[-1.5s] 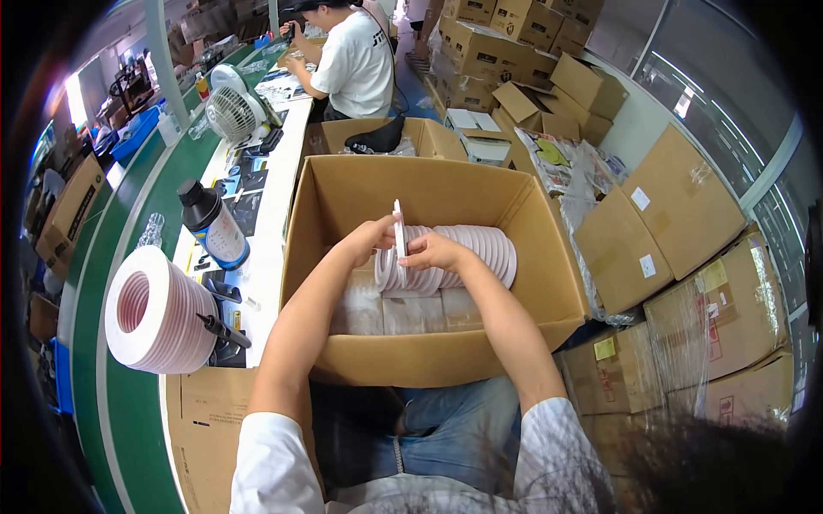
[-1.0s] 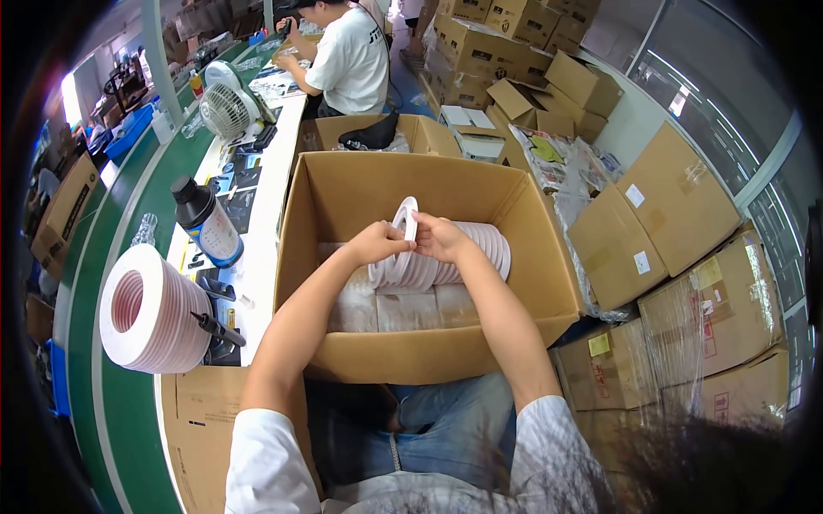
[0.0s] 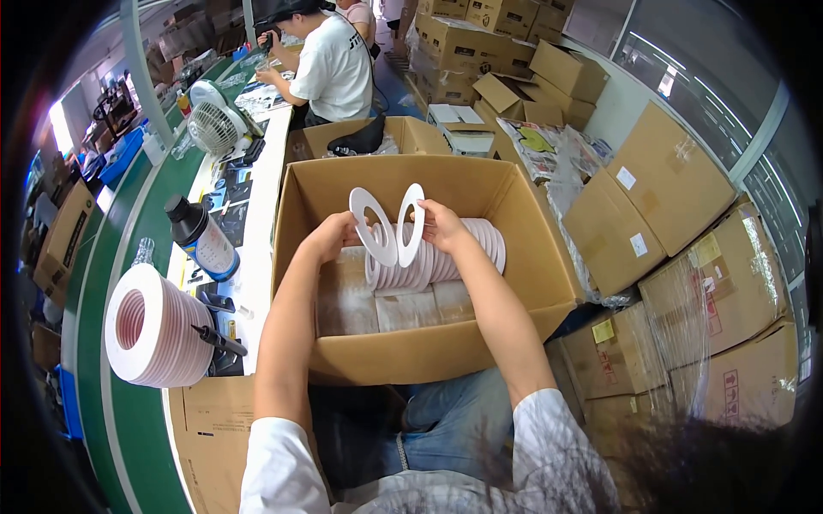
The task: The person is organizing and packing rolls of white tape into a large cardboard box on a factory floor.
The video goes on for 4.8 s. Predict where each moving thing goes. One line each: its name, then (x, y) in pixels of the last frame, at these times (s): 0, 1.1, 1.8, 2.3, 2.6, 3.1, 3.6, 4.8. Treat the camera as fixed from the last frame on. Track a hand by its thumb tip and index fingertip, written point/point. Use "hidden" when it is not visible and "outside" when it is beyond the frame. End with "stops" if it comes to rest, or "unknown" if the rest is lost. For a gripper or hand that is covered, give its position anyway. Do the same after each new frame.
flat white ring: (373, 226) (356, 246) (356, 244) (357, 237) (351, 246) (374, 248) (358, 249) (338, 261)
flat white ring: (410, 225) (400, 225) (410, 220) (386, 209) (380, 219) (477, 166) (434, 162) (409, 191)
left hand: (355, 216)/(368, 221) (364, 243)/(365, 245) (365, 244)/(359, 243) (363, 238)/(353, 230) (364, 244)/(351, 237) (370, 242)/(358, 240) (362, 243)/(351, 243) (353, 259)/(336, 252)
right hand: (419, 200)/(412, 208) (411, 200)/(403, 216) (421, 197)/(414, 213) (392, 227)/(394, 221) (389, 239)/(391, 236) (419, 194)/(420, 189) (414, 192)/(413, 190) (395, 220)/(397, 222)

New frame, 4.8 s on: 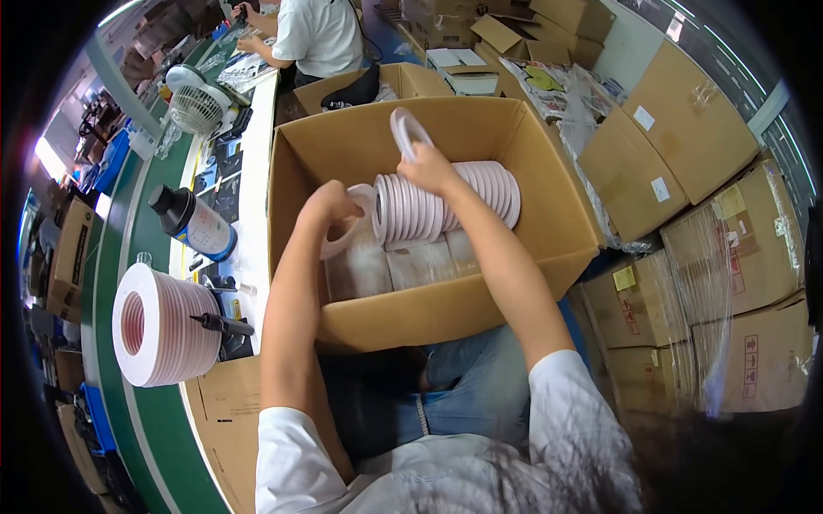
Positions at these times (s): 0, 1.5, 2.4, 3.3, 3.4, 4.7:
flat white ring: (345, 221) (343, 119) (352, 182) (360, 187) (356, 184) (371, 149)
flat white ring: (413, 139) (409, 217) (469, 98) (435, 120) (437, 125) (390, 141)
left hand: (360, 217)/(342, 212) (361, 149)/(350, 146) (359, 177)/(345, 184) (360, 187)/(350, 189) (358, 181)/(349, 186) (334, 135)/(359, 136)
right hand: (400, 171)/(403, 174) (405, 205)/(409, 210) (446, 128)/(447, 127) (413, 147)/(418, 148) (421, 142)/(427, 144) (409, 145)/(432, 138)

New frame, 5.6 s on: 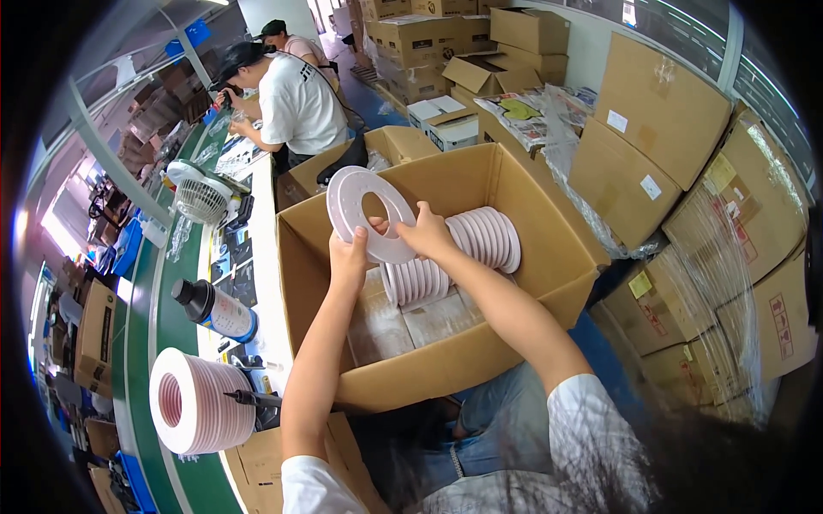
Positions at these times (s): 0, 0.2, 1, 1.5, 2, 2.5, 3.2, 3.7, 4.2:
flat white ring: (368, 215) (372, 216) (379, 218) (382, 224) (290, 224) (151, 373) (166, 403) (171, 391) (171, 391)
flat white ring: (377, 216) (376, 216) (379, 218) (382, 224) (290, 224) (151, 373) (166, 403) (171, 391) (171, 391)
left hand: (362, 225)/(371, 219) (372, 230)/(375, 224) (365, 225)/(369, 220) (364, 227)/(344, 221) (267, 209)/(248, 201) (140, 389)/(137, 396) (157, 347)/(141, 334) (376, 254)/(377, 248) (389, 246)/(388, 253)
right hand: (399, 226)/(421, 205) (396, 228)/(417, 206) (403, 217)/(431, 192) (404, 214)/(417, 198) (394, 202)/(388, 186) (386, 226)/(384, 217) (384, 243)/(394, 253) (415, 248)/(406, 236) (407, 251)/(410, 242)

